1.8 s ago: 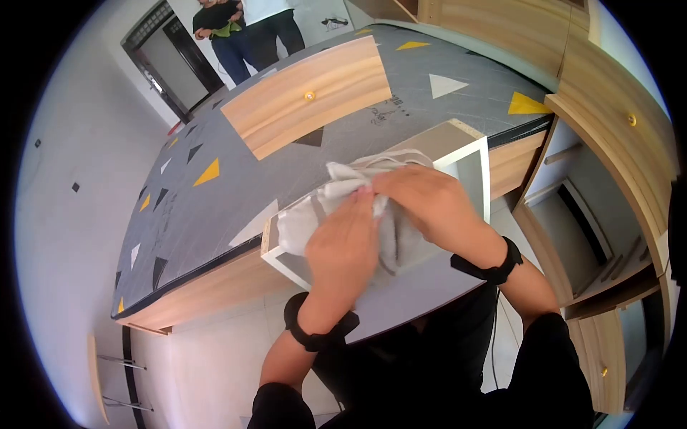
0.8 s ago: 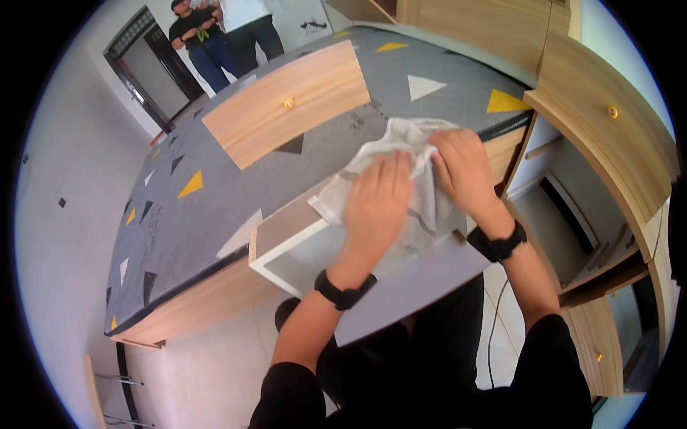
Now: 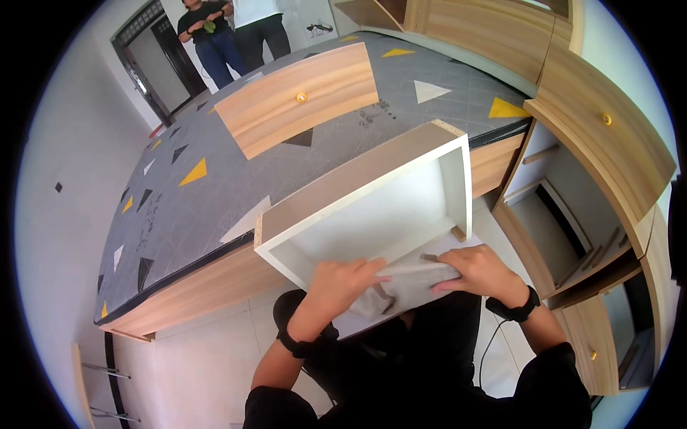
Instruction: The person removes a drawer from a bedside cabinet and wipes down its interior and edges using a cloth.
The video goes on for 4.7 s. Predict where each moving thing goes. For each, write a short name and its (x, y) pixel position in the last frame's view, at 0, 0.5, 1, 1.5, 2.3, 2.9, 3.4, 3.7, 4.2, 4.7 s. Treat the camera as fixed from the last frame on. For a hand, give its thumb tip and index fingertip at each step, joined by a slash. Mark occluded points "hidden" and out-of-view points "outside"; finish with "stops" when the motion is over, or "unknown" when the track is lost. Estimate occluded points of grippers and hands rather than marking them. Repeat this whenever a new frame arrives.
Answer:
light grey striped cloth: (406, 284) (386, 171) (384, 179) (427, 231) (397, 161) (388, 157) (406, 193) (402, 184) (412, 180) (447, 260)
left hand: (379, 274)/(380, 262) (343, 153)/(331, 125) (362, 201)/(354, 171) (380, 247)/(406, 232) (343, 165)/(324, 140) (374, 194)/(366, 161) (379, 223)/(393, 207) (370, 213)/(385, 193) (382, 210)/(399, 191) (416, 269)/(430, 253)
right hand: (440, 280)/(445, 258) (405, 130)/(404, 105) (400, 184)/(396, 158) (466, 233)/(457, 223) (453, 122)/(451, 109) (403, 170)/(418, 139) (428, 194)/(448, 170) (417, 184)/(443, 163) (432, 186)/(448, 166) (466, 254)/(460, 235)

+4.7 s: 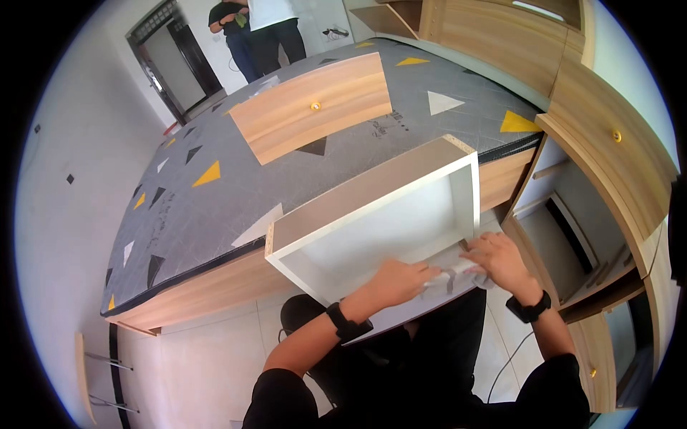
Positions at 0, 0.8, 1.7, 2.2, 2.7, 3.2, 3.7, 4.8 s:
light grey striped cloth: (453, 275) (467, 205) (425, 270) (405, 282) (435, 220) (395, 266) (391, 292) (402, 287)
left hand: (422, 282)/(437, 267) (468, 244)/(462, 221) (374, 257)/(377, 242) (382, 261)/(383, 250) (366, 256)/(362, 245) (299, 268)/(304, 254) (315, 322)/(322, 309) (365, 319)/(366, 308)
right hand: (472, 270)/(467, 251) (470, 211)/(483, 174) (452, 266)/(449, 233) (439, 272)/(429, 259) (471, 172)/(468, 152) (472, 225)/(453, 213) (478, 268)/(466, 262) (473, 286)/(463, 279)

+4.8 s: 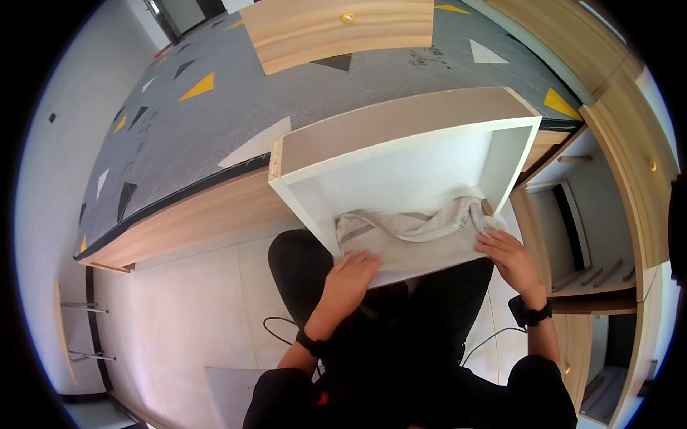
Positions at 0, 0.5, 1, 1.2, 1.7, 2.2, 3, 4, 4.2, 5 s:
light grey striped cloth: (416, 236) (385, 177) (360, 143) (354, 141) (396, 151) (373, 235) (422, 233) (422, 225) (434, 224) (453, 213)
left hand: (368, 267)/(371, 254) (252, 128)/(248, 107) (345, 165)/(308, 136) (342, 171)/(320, 149) (383, 166)/(389, 149) (365, 238)/(371, 222) (403, 258)/(403, 234) (423, 251)/(424, 223) (441, 264)/(440, 227) (392, 246)/(416, 232)
right hand: (491, 250)/(483, 241) (513, 72)/(507, 50) (360, 153)/(375, 113) (355, 170)/(353, 139) (443, 155)/(441, 151) (405, 238)/(401, 229) (445, 250)/(451, 225) (451, 229)/(446, 213) (467, 232)/(464, 215) (477, 224)/(471, 210)

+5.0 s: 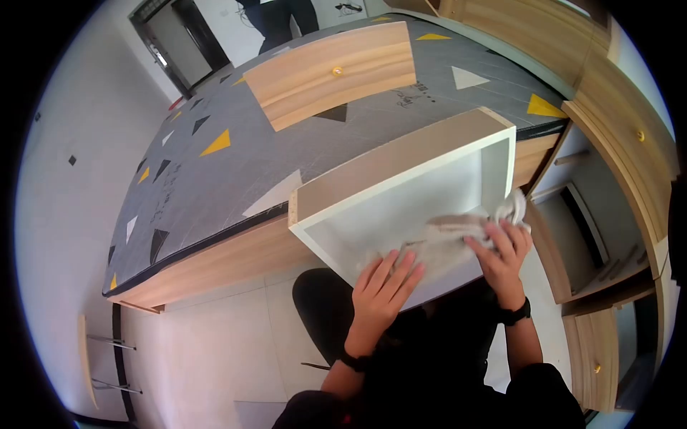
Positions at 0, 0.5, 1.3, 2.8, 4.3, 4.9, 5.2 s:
light grey striped cloth: (449, 236) (439, 233) (444, 236) (380, 279) (358, 291) (418, 221) (381, 163)
left hand: (398, 273)/(417, 258) (413, 262)/(429, 245) (412, 273)/(428, 251) (359, 282)/(321, 259) (339, 286)/(318, 261) (331, 246)/(346, 221) (317, 217)/(318, 172)
right hand: (475, 242)/(465, 230) (458, 246)/(454, 224) (468, 240)/(459, 228) (420, 287)/(403, 274) (388, 293)/(381, 278) (493, 159)/(486, 143) (440, 137)/(438, 128)

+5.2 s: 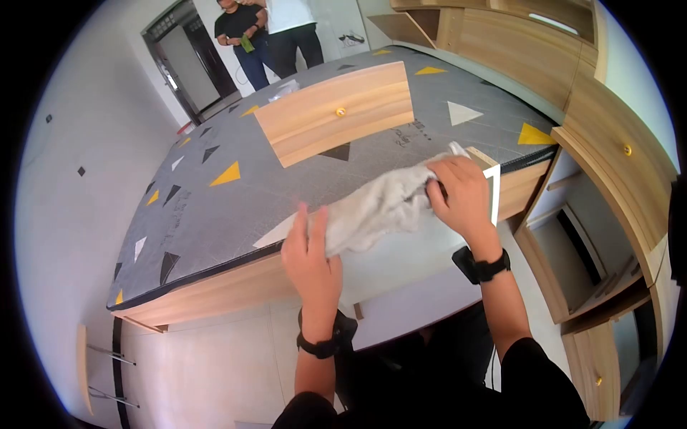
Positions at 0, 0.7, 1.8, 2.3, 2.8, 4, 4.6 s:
light grey striped cloth: (381, 206) (304, 263) (461, 195) (456, 212) (425, 280) (385, 306) (445, 296)
left hand: (324, 253)/(326, 213) (297, 283)/(271, 266) (435, 234)/(444, 221) (407, 238)/(425, 214) (371, 298)/(372, 269) (389, 332)/(384, 320) (413, 322)/(423, 310)
right hand: (433, 181)/(432, 173) (313, 241)/(315, 235) (494, 183)/(481, 160) (500, 212)/(497, 187) (486, 268)/(480, 243) (387, 307)/(378, 299) (472, 280)/(478, 261)

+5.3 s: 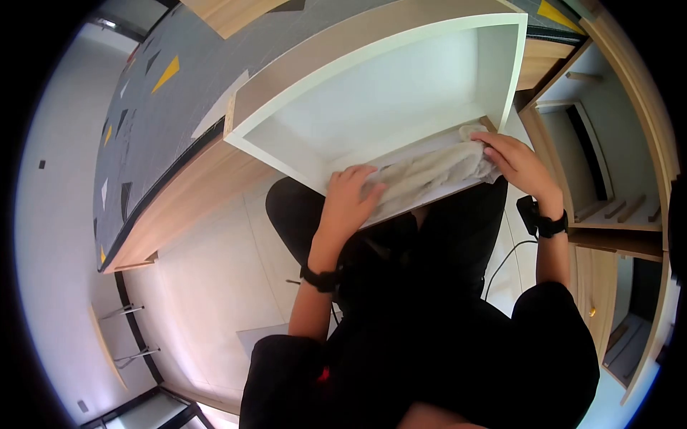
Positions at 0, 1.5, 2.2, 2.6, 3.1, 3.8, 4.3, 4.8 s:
light grey striped cloth: (427, 174) (373, 155) (438, 129) (390, 180) (249, 132) (259, 132) (290, 80) (268, 100)
left hand: (381, 181)/(376, 166) (378, 190)/(360, 164) (433, 179)/(434, 156) (377, 194)/(363, 155) (238, 174)/(205, 157) (284, 158)/(247, 143) (276, 120)/(256, 87) (269, 128)/(257, 103)
right hand: (486, 153)/(479, 136) (388, 175)/(366, 157) (459, 156)/(445, 130) (430, 187)/(402, 163) (284, 102)/(231, 90) (291, 126)/(252, 128) (392, 63)/(339, 40) (318, 86)/(288, 73)

